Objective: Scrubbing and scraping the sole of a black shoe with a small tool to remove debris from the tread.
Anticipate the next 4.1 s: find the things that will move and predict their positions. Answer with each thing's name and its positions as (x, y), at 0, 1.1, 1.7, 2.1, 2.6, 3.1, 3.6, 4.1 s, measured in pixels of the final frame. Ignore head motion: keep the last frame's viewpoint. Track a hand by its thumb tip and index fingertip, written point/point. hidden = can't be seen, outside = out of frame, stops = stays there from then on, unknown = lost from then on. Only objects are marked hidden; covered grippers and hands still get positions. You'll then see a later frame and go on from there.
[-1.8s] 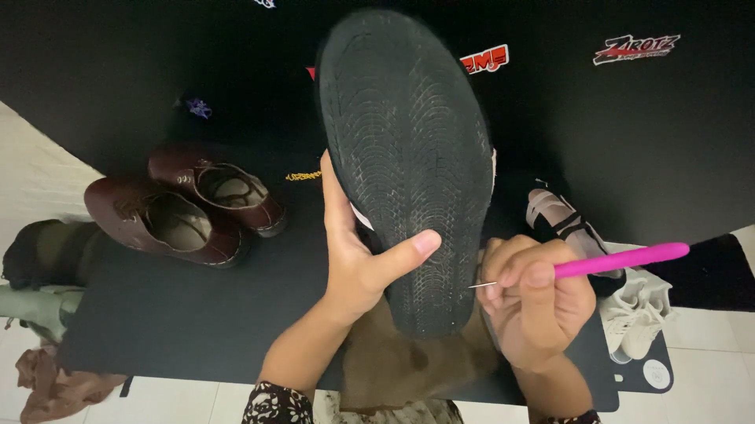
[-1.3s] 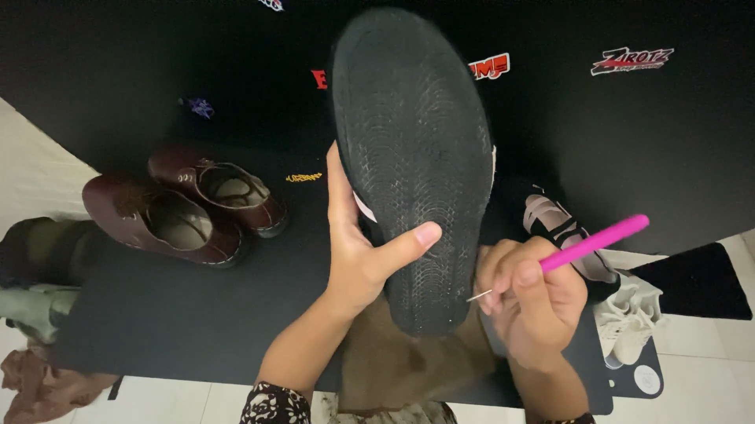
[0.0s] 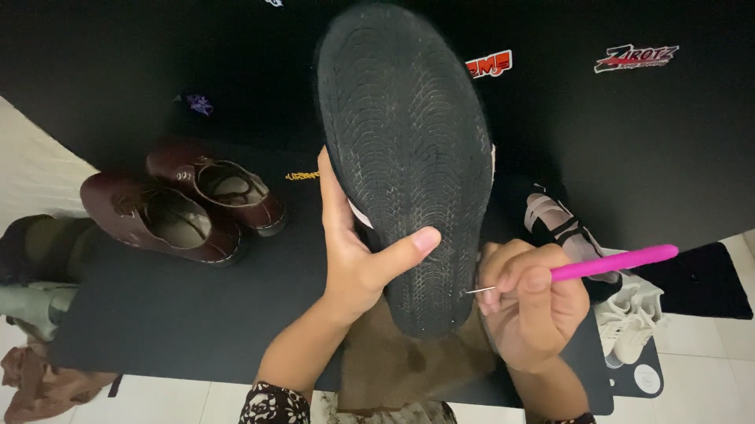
pink-handled metal pick: (571, 271) (556, 261) (561, 269) (563, 272) (551, 273) (570, 269) (555, 264) (571, 268)
right hand: (531, 271)/(503, 289) (520, 263)/(494, 285) (521, 270)/(493, 288) (522, 273)/(493, 289) (501, 275)/(477, 295) (522, 269)/(496, 286) (512, 276)/(490, 297) (520, 268)/(495, 287)

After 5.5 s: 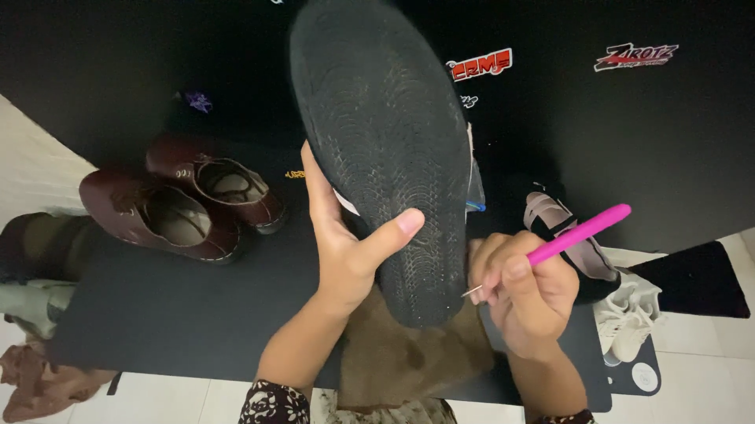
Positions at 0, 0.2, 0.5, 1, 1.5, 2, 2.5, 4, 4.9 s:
black-soled shoe: (389, 159) (389, 158) (389, 159) (396, 160) (379, 157) (382, 157) (374, 154) (373, 156) (387, 153)
pink-handled metal pick: (546, 251) (554, 255) (558, 260) (540, 263) (550, 251) (558, 262) (533, 246) (530, 252) (526, 258)
left hand: (413, 212)/(344, 129) (415, 213)/(348, 132) (413, 212)/(347, 134) (424, 228)/(335, 130) (405, 207)/(338, 128) (408, 209)/(338, 128) (400, 206)/(328, 124) (394, 201)/(326, 120) (408, 205)/(334, 115)
right hand: (512, 261)/(490, 285) (516, 258)/(492, 280) (519, 263)/(491, 282) (491, 267)/(471, 290) (519, 254)/(494, 278) (519, 263)/(492, 279) (505, 260)/(483, 285) (500, 269)/(483, 297) (481, 269)/(468, 294)

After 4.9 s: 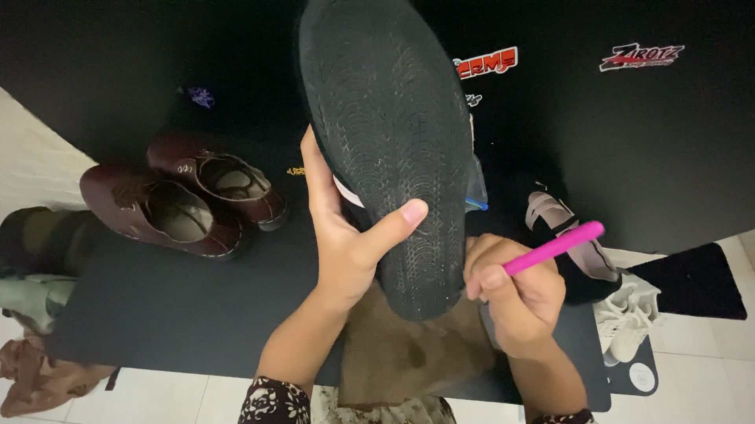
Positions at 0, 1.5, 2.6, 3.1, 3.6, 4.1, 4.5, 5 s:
black-soled shoe: (394, 151) (379, 149) (364, 148) (357, 157) (349, 152) (363, 158) stops
pink-handled metal pick: (532, 258) (538, 280) (549, 312) (519, 342) (463, 334) (491, 353) (496, 353) (489, 355)
left hand: (415, 203)/(341, 112) (402, 195)/(328, 116) (394, 203)/(312, 133) (398, 220)/(300, 143) (391, 207)/(291, 141) (399, 220)/(311, 148) (405, 227)/(316, 149) (401, 225)/(308, 144)
right hand: (487, 269)/(473, 294) (492, 283)/(471, 299) (513, 296)/(488, 287) (493, 318)/(476, 308) (450, 301)/(440, 288) (465, 324)/(454, 309) (470, 331)/(465, 314) (463, 325)/(450, 310)

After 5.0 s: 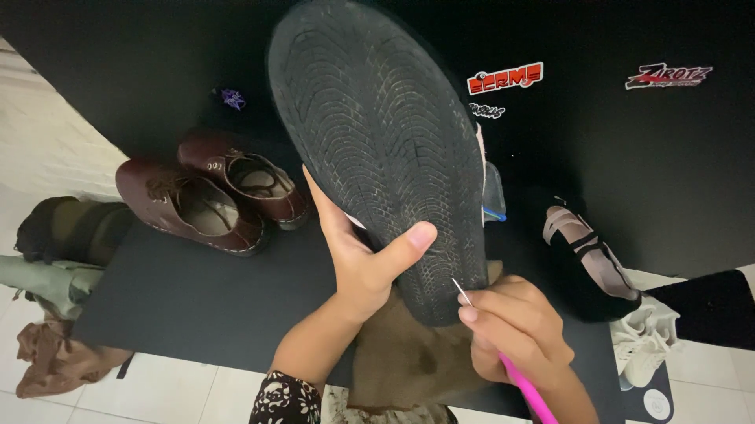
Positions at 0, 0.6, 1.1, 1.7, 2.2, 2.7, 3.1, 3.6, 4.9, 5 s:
pink-handled metal pick: (506, 359) (519, 357) (545, 353) (521, 357) (507, 354) (516, 359) (510, 356) (520, 361) (493, 365) (502, 368)
left hand: (426, 226)/(341, 145) (429, 230)/(353, 154) (435, 233)/(362, 157) (422, 219)/(339, 143) (420, 214)/(338, 142) (418, 213)/(344, 142) (416, 213)/(341, 141) (418, 215)/(351, 144) (412, 219)/(339, 151) (413, 221)/(336, 152)
right hand: (480, 329)/(468, 313) (487, 330)/(474, 317) (507, 331)/(486, 321) (498, 329)/(486, 319) (483, 323)/(470, 308) (493, 333)/(486, 324) (485, 326)/(475, 313) (489, 330)/(477, 325) (474, 327)/(468, 321) (486, 335)/(480, 327)

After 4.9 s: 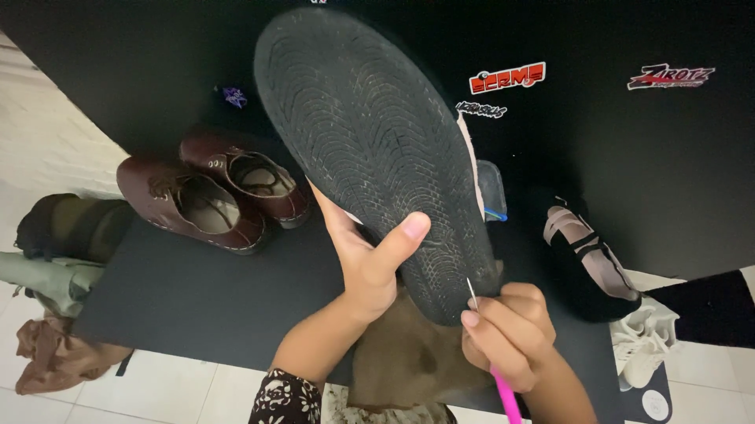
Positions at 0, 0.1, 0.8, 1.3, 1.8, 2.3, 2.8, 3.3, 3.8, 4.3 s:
black-soled shoe: (388, 165) (388, 165) (394, 160) (415, 164) (411, 164) (424, 167) (432, 170) (412, 160) (415, 162) (395, 162)
pink-handled metal pick: (495, 363) (505, 367) (513, 365) (524, 376) (519, 367) (528, 367) (523, 366) (477, 364) (510, 367) (549, 356)
left hand: (417, 217)/(344, 149) (417, 219)/(340, 149) (419, 212)/(354, 145) (432, 217)/(364, 132) (432, 219)/(363, 136) (444, 222)/(373, 132) (452, 232)/(366, 134) (435, 207)/(359, 130) (437, 207)/(368, 127) (421, 209)/(351, 134)
right hand: (477, 326)/(471, 319) (489, 333)/(482, 325) (488, 318)/(476, 322) (482, 333)/(480, 335) (494, 335)/(482, 330) (503, 334)/(484, 336) (499, 340)/(481, 332) (458, 319)/(450, 317) (477, 327)/(471, 327) (513, 344)/(515, 326)

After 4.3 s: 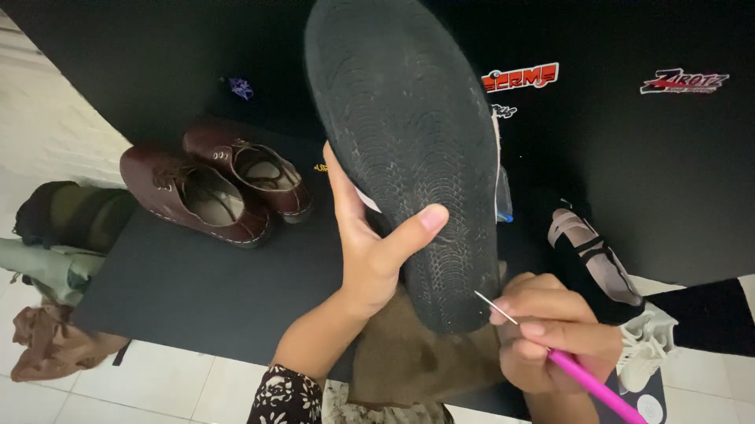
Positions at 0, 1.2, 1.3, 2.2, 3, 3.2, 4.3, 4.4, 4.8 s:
black-soled shoe: (412, 159) (385, 158) (387, 158) (401, 157) (383, 156) (382, 155) (390, 162) stops
pink-handled metal pick: (562, 359) (495, 385) (497, 386) (505, 373) (500, 373) (500, 372) (539, 374) stops
left hand: (437, 208)/(367, 129) (403, 204)/(340, 128) (406, 204)/(344, 129) (421, 201)/(356, 126) (406, 205)/(337, 129) (408, 205)/(337, 130) (415, 217)/(348, 140) stops
right hand: (524, 346)/(527, 329) (468, 358)/(493, 356) (475, 358)/(497, 359) (481, 335)/(500, 350) (479, 340)/(496, 343) (470, 330)/(486, 331) (503, 334)/(508, 321) (502, 330)/(507, 322) (498, 328)/(554, 360)

